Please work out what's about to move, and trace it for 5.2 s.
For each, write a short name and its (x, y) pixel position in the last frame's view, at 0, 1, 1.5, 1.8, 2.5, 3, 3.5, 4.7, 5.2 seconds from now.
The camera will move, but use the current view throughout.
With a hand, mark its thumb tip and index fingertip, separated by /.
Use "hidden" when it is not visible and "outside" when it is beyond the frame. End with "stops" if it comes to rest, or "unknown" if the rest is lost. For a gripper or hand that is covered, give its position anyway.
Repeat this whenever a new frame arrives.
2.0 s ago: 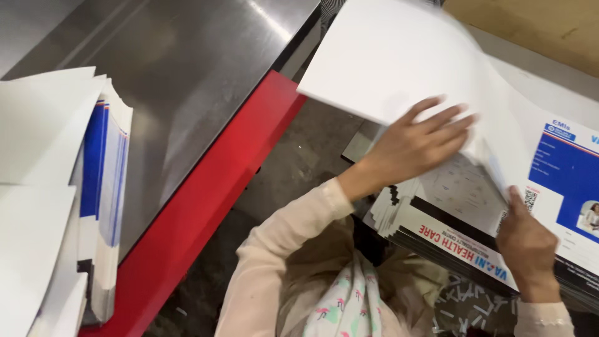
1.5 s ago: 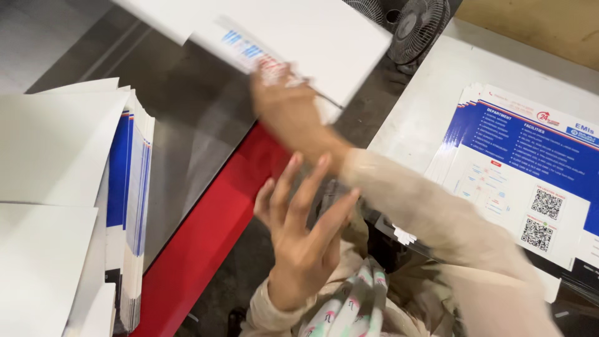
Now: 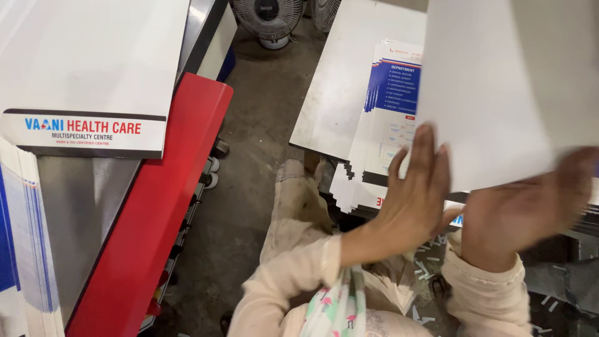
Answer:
white Vaani Health Care folder sheet: (510, 94) (347, 66) (347, 76) (328, 59) (321, 66) (322, 72) (323, 77) (319, 71) (315, 66)
left hand: (461, 208)/(441, 147) (383, 125)/(372, 101) (345, 124)/(330, 99) (424, 156)/(427, 125) (428, 163)/(434, 159) (432, 163)/(434, 162) (435, 168)/(437, 164) (413, 171)/(424, 167) (420, 162)/(431, 162)
right hand: (527, 169)/(508, 152) (408, 130)/(412, 117) (457, 147)/(481, 131) (450, 153)/(450, 146) (444, 161)/(449, 154) (445, 165)/(450, 157) (445, 168)/(448, 159) (435, 169)/(441, 162) (539, 256)/(562, 248)

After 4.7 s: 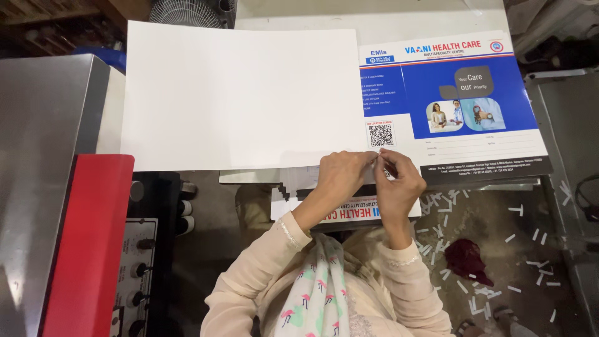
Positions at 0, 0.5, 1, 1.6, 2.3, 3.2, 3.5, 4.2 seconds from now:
white Vaani Health Care folder sheet: (243, 96) (239, 92) (288, 106) (279, 105) (267, 105) (270, 119) (273, 117) (255, 104)
left hand: (365, 164)/(374, 157) (368, 154)/(379, 150) (384, 149)/(393, 140) (377, 167)/(385, 161) (353, 121)/(360, 115) (305, 163)/(287, 145) (307, 165)/(292, 147) (344, 184)/(336, 144)
right hand: (381, 157)/(384, 149) (502, 209)/(519, 196) (399, 163)/(416, 147) (390, 168)/(390, 165) (386, 176)/(390, 171) (392, 179)/(397, 162) (390, 177)/(397, 145) (366, 188)/(396, 147)

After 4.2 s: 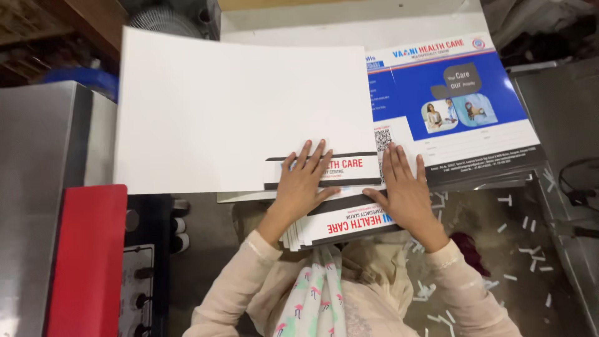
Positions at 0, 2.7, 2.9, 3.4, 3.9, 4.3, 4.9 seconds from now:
white Vaani Health Care folder sheet: (245, 117) outside (36, 146) (36, 146) (36, 146) (36, 146) hidden
stack of printed folder sheets: (416, 122) (442, 67) (397, 103) (344, 116) (290, 109) stops
white folder sheet with small red spot: hidden (439, 56) (394, 90) (342, 106) (341, 107) (338, 103) (330, 107)
left hand: (340, 190)/(329, 150) (74, 161)/(15, 105) (226, 139)/(168, 42) (353, 210)/(359, 158) (357, 220)/(351, 165) (366, 164)/(355, 152) (346, 156)/(337, 128)
right hand: (363, 192)/(389, 149) outside (485, 160)/(472, 139) (397, 206)/(397, 196) (401, 211)/(398, 194) (410, 163)/(409, 164) (448, 152)/(460, 134)

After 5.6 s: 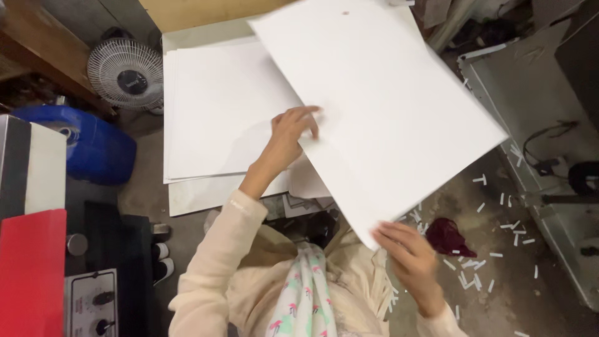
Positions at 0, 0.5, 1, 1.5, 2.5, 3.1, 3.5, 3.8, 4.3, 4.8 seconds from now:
white folder sheet with small red spot: (374, 108) (386, 95) (383, 99) (387, 99) (389, 108) (383, 103) (377, 110) (304, 125) (277, 100) (269, 106)
left hand: (302, 145)/(314, 134) (308, 186)/(307, 171) (316, 200)/(312, 178) (319, 185)/(322, 175) (315, 186)/(319, 175) (335, 196)/(332, 191) (319, 170)/(327, 158) (318, 189)/(323, 184) (303, 138)/(287, 118) (293, 145)/(282, 122)
right hand: (386, 239)/(376, 230) (320, 185)/(319, 177) (325, 188)/(328, 182) (324, 180)/(323, 175) (325, 182)/(328, 179) (355, 206)/(358, 201) (397, 216)/(398, 214) (422, 213)/(423, 209) (382, 144)/(397, 142) (315, 153)/(331, 109)

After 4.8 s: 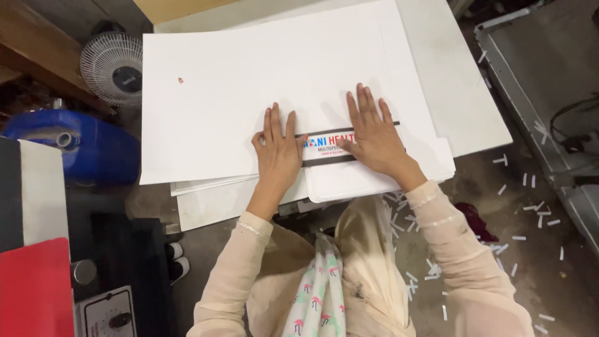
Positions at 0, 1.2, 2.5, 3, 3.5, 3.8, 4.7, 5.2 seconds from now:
white folder sheet with small red spot: (276, 98) (314, 116) outside outside stops
white Vaani Health Care folder sheet: hidden hidden (316, 109) (298, 104) (294, 94) (290, 94) (382, 90) (377, 90)
left hand: (305, 138)/(291, 115) (310, 135)/(280, 112) outside (344, 168)/(326, 134) (349, 131)/(340, 101) (319, 130)/(299, 106) (297, 196)/(304, 169) (304, 194)/(297, 168)
right hand: (329, 146)/(344, 97) (383, 180)/(384, 164) (359, 188)/(356, 166) (353, 155)/(368, 151) (352, 121)/(349, 98) (418, 125)/(432, 101) (331, 204)/(321, 196) (304, 178)/(314, 172)

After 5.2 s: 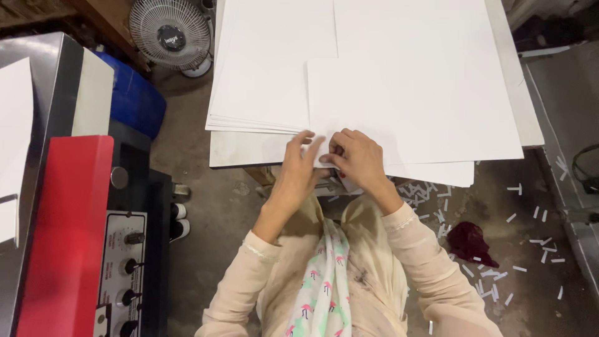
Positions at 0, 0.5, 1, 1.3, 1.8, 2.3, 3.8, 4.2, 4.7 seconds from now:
white Vaani Health Care folder sheet: (416, 75) (417, 81) (433, 77) (443, 79) (448, 80) (448, 84) (443, 85) (336, 80) (327, 69)
left hand: (321, 170)/(320, 142) (314, 167)/(323, 153) (348, 165)/(354, 156) (364, 167)/(371, 159) (367, 169)/(374, 164) (365, 173)/(369, 168) (386, 150)/(401, 141) (360, 140)/(348, 131) (352, 118)/(354, 95)
right hand: (324, 155)/(335, 150) (335, 165)/(330, 162) (363, 161)/(369, 155) (378, 164)/(380, 159) (381, 162)/(380, 156) (374, 169)/(374, 163) (445, 196)/(449, 196) (446, 168)/(450, 170) (413, 150)/(433, 128)

